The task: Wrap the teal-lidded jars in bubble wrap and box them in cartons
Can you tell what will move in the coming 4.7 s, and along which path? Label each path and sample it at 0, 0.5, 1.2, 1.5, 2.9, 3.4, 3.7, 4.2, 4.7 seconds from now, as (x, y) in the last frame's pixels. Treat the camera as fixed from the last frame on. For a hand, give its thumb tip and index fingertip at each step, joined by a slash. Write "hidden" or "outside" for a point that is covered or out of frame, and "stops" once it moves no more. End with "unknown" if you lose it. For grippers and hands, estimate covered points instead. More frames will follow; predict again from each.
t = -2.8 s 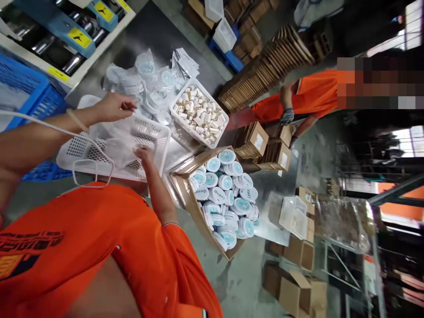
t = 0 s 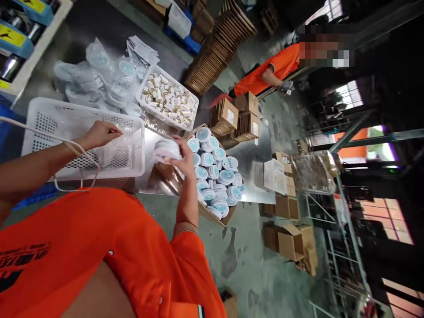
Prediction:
stack of white and teal round lids: (166, 151) (122, 160) (127, 142) (131, 142) hidden hidden hidden hidden hidden
stack of white and teal round lids: hidden hidden hidden hidden hidden (181, 155) (186, 155) (134, 156) (137, 133)
clear plastic wrap bag: (129, 140) (116, 142) (124, 141) (129, 141) hidden hidden hidden hidden hidden
clear plastic wrap bag: hidden hidden hidden hidden (124, 134) (127, 148) (129, 142) (132, 140) (136, 132)
left hand: (120, 135)/(121, 137) (111, 133)/(111, 128) (116, 145)/(123, 134) (126, 146)/(134, 133) (121, 124)/(118, 122) (119, 151)/(121, 149) (121, 145)/(123, 143) (128, 141)/(122, 137) unknown
right hand: (165, 155)/(169, 144) (120, 169)/(117, 164) (125, 149)/(132, 139) (131, 145)/(137, 132) (134, 145)/(139, 150) (182, 159)/(185, 152) (184, 159)/(189, 155) (133, 165)/(132, 144) (133, 141)/(147, 132)

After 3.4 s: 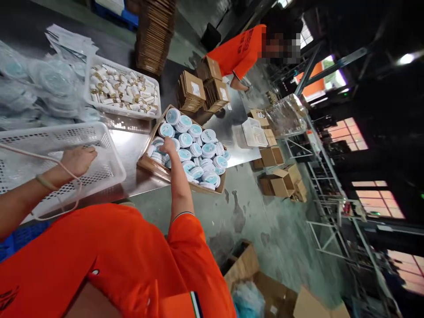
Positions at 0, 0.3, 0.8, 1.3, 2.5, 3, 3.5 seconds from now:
stack of white and teal round lids: (160, 146) (163, 144) (109, 165) (101, 140) (53, 80) stops
clear plastic wrap bag: (99, 159) (98, 153) (99, 150) (99, 140) (53, 80) stops
clear plastic wrap bag: hidden hidden hidden hidden hidden (68, 159) (87, 150)
left hand: (88, 165)/(89, 163) (88, 159)/(89, 156) (91, 152)/(84, 151) unknown
right hand: (160, 149)/(161, 141) (161, 149)/(165, 142) (108, 174)/(98, 154) (95, 151)/(109, 135) (133, 152)/(133, 146) (96, 161)/(97, 159) (93, 151)/(98, 154)

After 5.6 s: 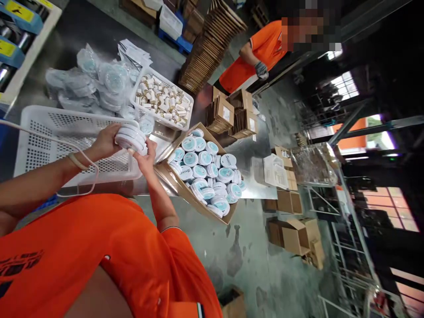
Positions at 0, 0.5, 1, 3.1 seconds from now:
stack of white and teal round lids: (131, 139) (134, 150) (129, 102) hidden
clear plastic wrap bag: (130, 138) (134, 148) (127, 98) hidden
left hand: (122, 143)/(127, 133) (130, 156)/(140, 142) (127, 77)/(119, 73) (139, 150)/(129, 143)
right hand: (130, 149)/(139, 136) (136, 150)/(136, 145) (156, 150)/(158, 142) (227, 159)/(237, 158)

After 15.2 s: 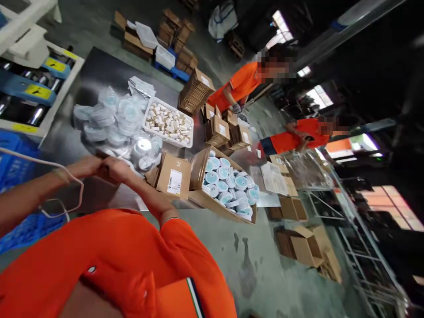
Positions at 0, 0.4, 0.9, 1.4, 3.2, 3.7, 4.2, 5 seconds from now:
small brown carton: (106, 170) (99, 163) (102, 168) (113, 166) (111, 163) (118, 164) (118, 167) (62, 152)
bagged stack of round lids: hidden (141, 145) (148, 142) (141, 144) hidden (123, 166) (119, 164) hidden
left hand: (104, 172)/(103, 171) (100, 165)/(79, 151) (94, 179)/(98, 157) (110, 174)/(104, 152) (117, 174)/(116, 177) (118, 169)/(119, 163) (117, 167)/(117, 161) (70, 161)/(34, 150)
right hand: (105, 166)/(100, 162) (100, 174)/(109, 156) (136, 147)/(129, 144) (141, 151)/(142, 141) unknown

